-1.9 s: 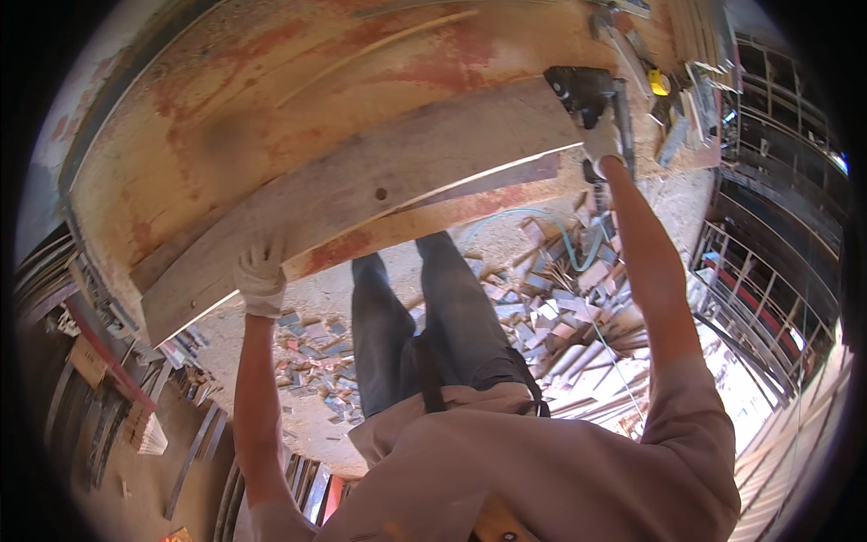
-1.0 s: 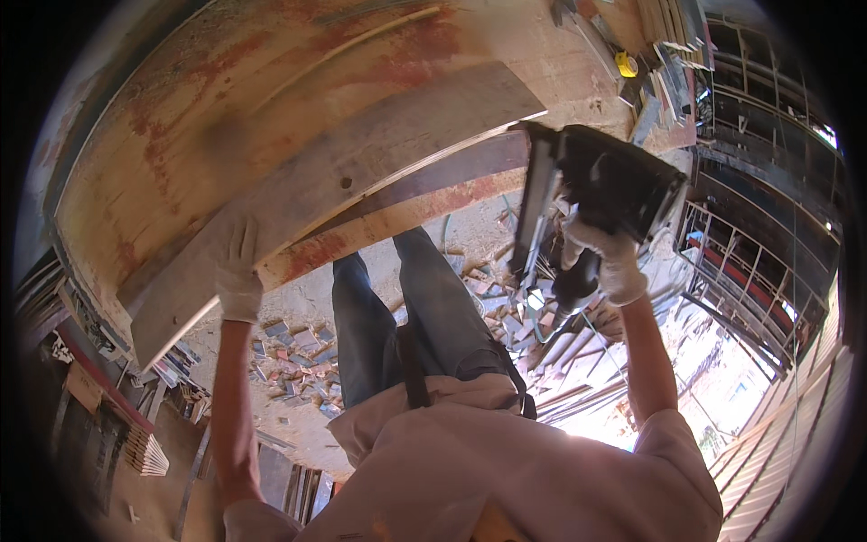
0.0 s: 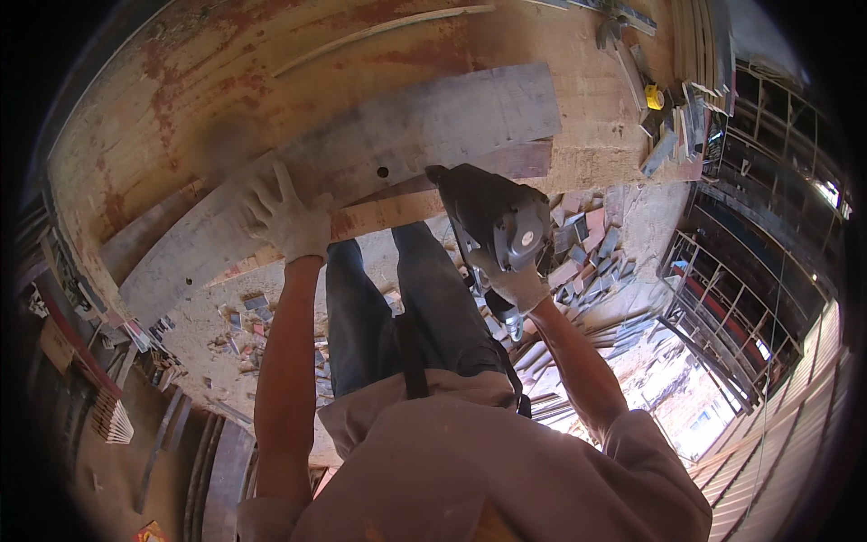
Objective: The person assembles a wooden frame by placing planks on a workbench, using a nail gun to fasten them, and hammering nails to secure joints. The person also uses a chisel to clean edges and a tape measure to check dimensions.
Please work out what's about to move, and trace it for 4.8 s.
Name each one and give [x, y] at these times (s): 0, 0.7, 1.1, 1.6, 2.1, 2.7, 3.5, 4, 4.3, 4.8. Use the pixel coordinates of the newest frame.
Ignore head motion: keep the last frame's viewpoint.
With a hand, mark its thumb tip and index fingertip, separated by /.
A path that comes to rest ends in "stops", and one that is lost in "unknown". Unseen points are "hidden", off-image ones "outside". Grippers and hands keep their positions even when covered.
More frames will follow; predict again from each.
long grey wooden plank: [345, 160] [351, 156] [347, 156] [352, 153] [341, 167] [358, 158] [360, 152] stops
black pneumatic nail gun: [494, 228] [523, 217] [544, 212] [600, 136] stops
claw hammer: [620, 54] [620, 54] [620, 54] [620, 54] [616, 102] [598, 191] [536, 161] [497, 174] [492, 173] [515, 173]
left hand: [322, 198]/[278, 161] [316, 200]/[274, 163] [312, 201]/[269, 165] [310, 202]/[268, 169] [299, 209]/[260, 170] [314, 162]/[266, 149] [324, 158]/[273, 141] [325, 155]/[276, 138] stops
right hand: [468, 260]/[467, 244] [496, 249]/[500, 231] [516, 232]/[526, 207] [588, 151]/[613, 138] [613, 64]/[630, 59] [564, 188]/[558, 180] [528, 179]/[521, 188] [496, 195]/[498, 193] [490, 198]/[495, 192] [480, 202]/[487, 189]

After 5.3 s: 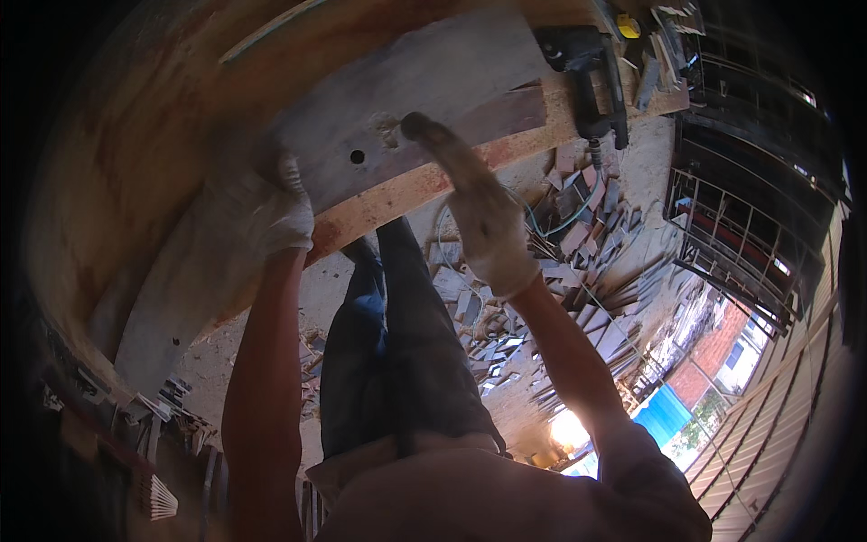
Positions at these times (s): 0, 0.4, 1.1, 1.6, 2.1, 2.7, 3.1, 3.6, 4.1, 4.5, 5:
long grey wooden plank: [309, 156] [282, 172] [215, 251] [216, 243] [191, 231] [187, 239] [184, 248] [235, 193] [256, 179] [252, 256] [115, 421]
claw hammer: [444, 152] [415, 170] [475, 142] [466, 142] [374, 214] [230, 268] [274, 243] [278, 243] [200, 117] [259, 4] [259, 4]
left hand: [301, 153]/[240, 149] [305, 153]/[242, 146] [262, 312]/[226, 288] [175, 346]/[157, 333] [232, 300]/[198, 270] [203, 320]/[168, 299] [182, 338]/[151, 323] [149, 348]/[128, 346] [131, 389]/[114, 374] [156, 449]/[151, 436] outside/[214, 526]
right hand: [446, 194]/[452, 189] [432, 211]/[439, 206] [452, 167]/[461, 197] [430, 164]/[441, 199] [331, 267]/[347, 275] [220, 321]/[237, 309] [244, 296]/[271, 288] [254, 298]/[264, 278] [155, 202]/[199, 191] [253, 242]/[266, 244] [129, 465]/[128, 453]

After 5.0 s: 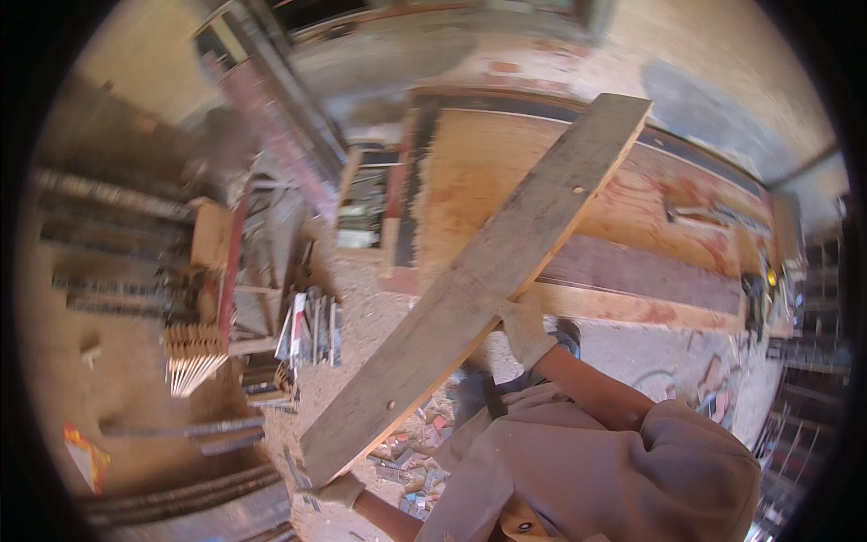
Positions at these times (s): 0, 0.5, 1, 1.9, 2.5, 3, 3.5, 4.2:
long grey wooden plank: [488, 278] [219, 331] [234, 231] hidden hidden hidden hidden hidden
long reddish-brown plank: [637, 271] [637, 271] [637, 271] [637, 271] [628, 269] [637, 282] [660, 285] [680, 279]
bunch of short grey slats: hidden hidden hidden [328, 190] [550, 471] [676, 434] [760, 254] hidden
left hand: [293, 494]/[293, 465] [156, 529]/[144, 516] [182, 211]/[170, 215] [339, 240]/[339, 224] [519, 256]/[519, 223] [531, 261]/[524, 232] [680, 297]/[674, 265] [702, 286]/[702, 257]
right hand: [479, 304]/[476, 300] [237, 332]/[237, 339] [294, 225]/[286, 239] [394, 442]/[383, 439] [563, 466]/[555, 461] [671, 428]/[661, 430] [744, 251]/[743, 244] [752, 246]/[751, 242]

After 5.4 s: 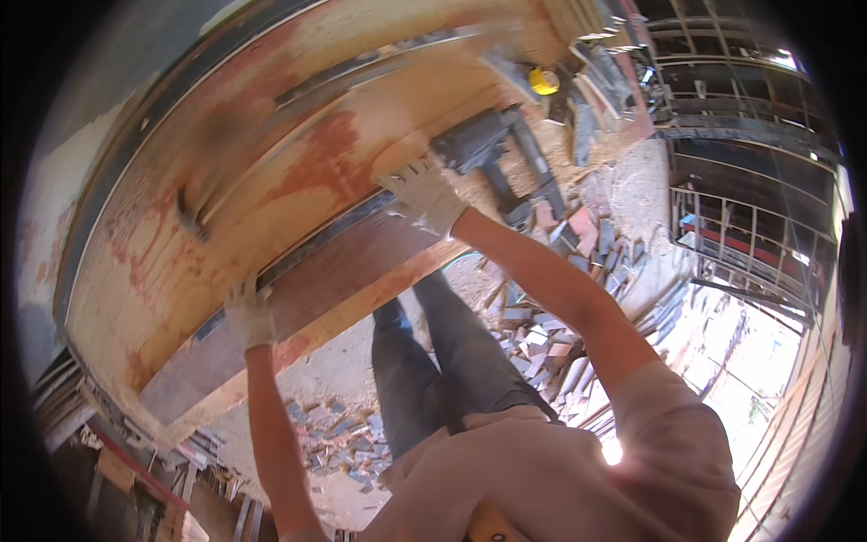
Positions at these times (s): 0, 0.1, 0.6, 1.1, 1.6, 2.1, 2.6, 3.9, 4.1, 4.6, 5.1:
long thin dark strip: [305, 248] [304, 250] [307, 250] [290, 248] [264, 252] [278, 263] [289, 276] [294, 260] [284, 265] [290, 259] [290, 259]
yellow tape measure: [543, 81] [543, 81] [531, 72] [528, 175] [504, 232] [485, 227] [480, 234] [407, 214] [419, 213] [460, 232] [477, 250]
left hand: [263, 291]/[252, 272] [262, 294]/[249, 276] [354, 233]/[342, 211] [333, 212]/[327, 205] [313, 213]/[307, 196] [352, 241]/[343, 222] [354, 235]/[347, 214] [280, 279]/[252, 268] [313, 263]/[293, 239] [430, 250]/[418, 227] [470, 270]/[461, 248]
right hand: [400, 197]/[393, 177] [457, 139]/[463, 114] [523, 76]/[540, 62] [540, 152]/[499, 162] [499, 212]/[476, 216] [486, 205]/[467, 209] [481, 211]/[461, 215] [391, 197]/[393, 199] [411, 187]/[414, 187] [447, 247]/[438, 190] [465, 269]/[445, 242]

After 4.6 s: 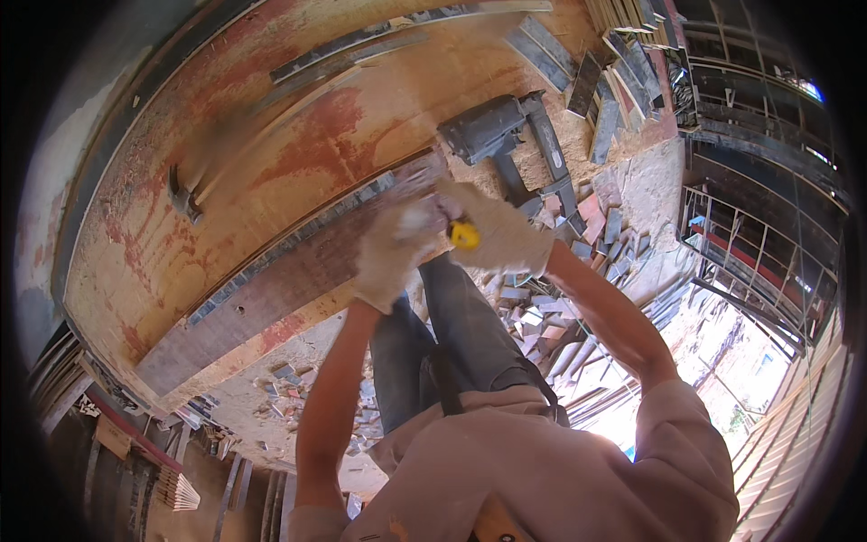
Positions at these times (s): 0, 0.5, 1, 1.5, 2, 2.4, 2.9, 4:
long reddish-brown plank: [291, 278] [291, 278] [299, 272] [273, 308] stops
long thin dark strip: [284, 244] [284, 244] [291, 239] [263, 288] [260, 292] [260, 292] [269, 279] [265, 284]
yellow tape measure: [463, 234] [476, 260] [489, 200] [433, 252] [403, 294] [482, 258] [498, 198] [485, 192]
left hand: [431, 241]/[421, 215] [471, 267]/[465, 243] [372, 219]/[355, 186] [318, 266]/[308, 239] [421, 309]/[398, 306] [348, 279]/[329, 260] [327, 255]/[323, 231] [321, 256]/[315, 233]
right hand: [450, 243]/[445, 180] [465, 269]/[448, 238] [471, 209]/[478, 185] [417, 261]/[432, 228] [419, 308]/[395, 257] [476, 251]/[486, 251] [492, 191]/[500, 192] [481, 190]/[486, 188]

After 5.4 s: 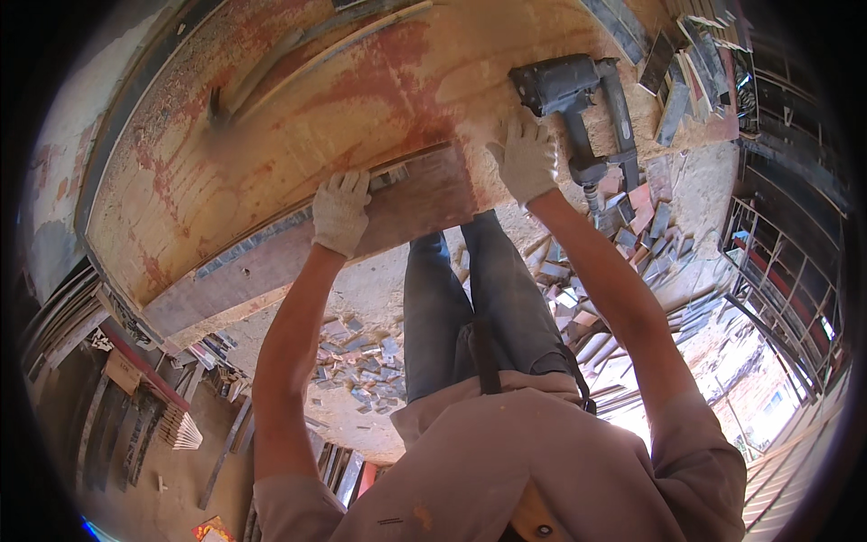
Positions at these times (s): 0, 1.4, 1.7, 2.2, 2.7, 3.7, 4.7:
black pneumatic nail gun: [574, 102] [455, 215] [455, 215] [425, 228] [390, 237] [316, 262] [268, 276]
long thin dark strip: [295, 221] [291, 222] [287, 222] [292, 217] [299, 209] [296, 214] [271, 227]
left hand: [365, 199]/[365, 173] [378, 191]/[381, 173] [349, 202]/[347, 180] [300, 221]/[297, 202] [306, 217]/[302, 200] [242, 256]/[232, 239] [225, 261]/[216, 247]
right hand: [491, 144]/[518, 114] [442, 212]/[431, 221] [439, 210]/[432, 220] [408, 226]/[402, 235] [372, 239]/[370, 248] [302, 269]/[299, 274] [253, 288]/[256, 292]

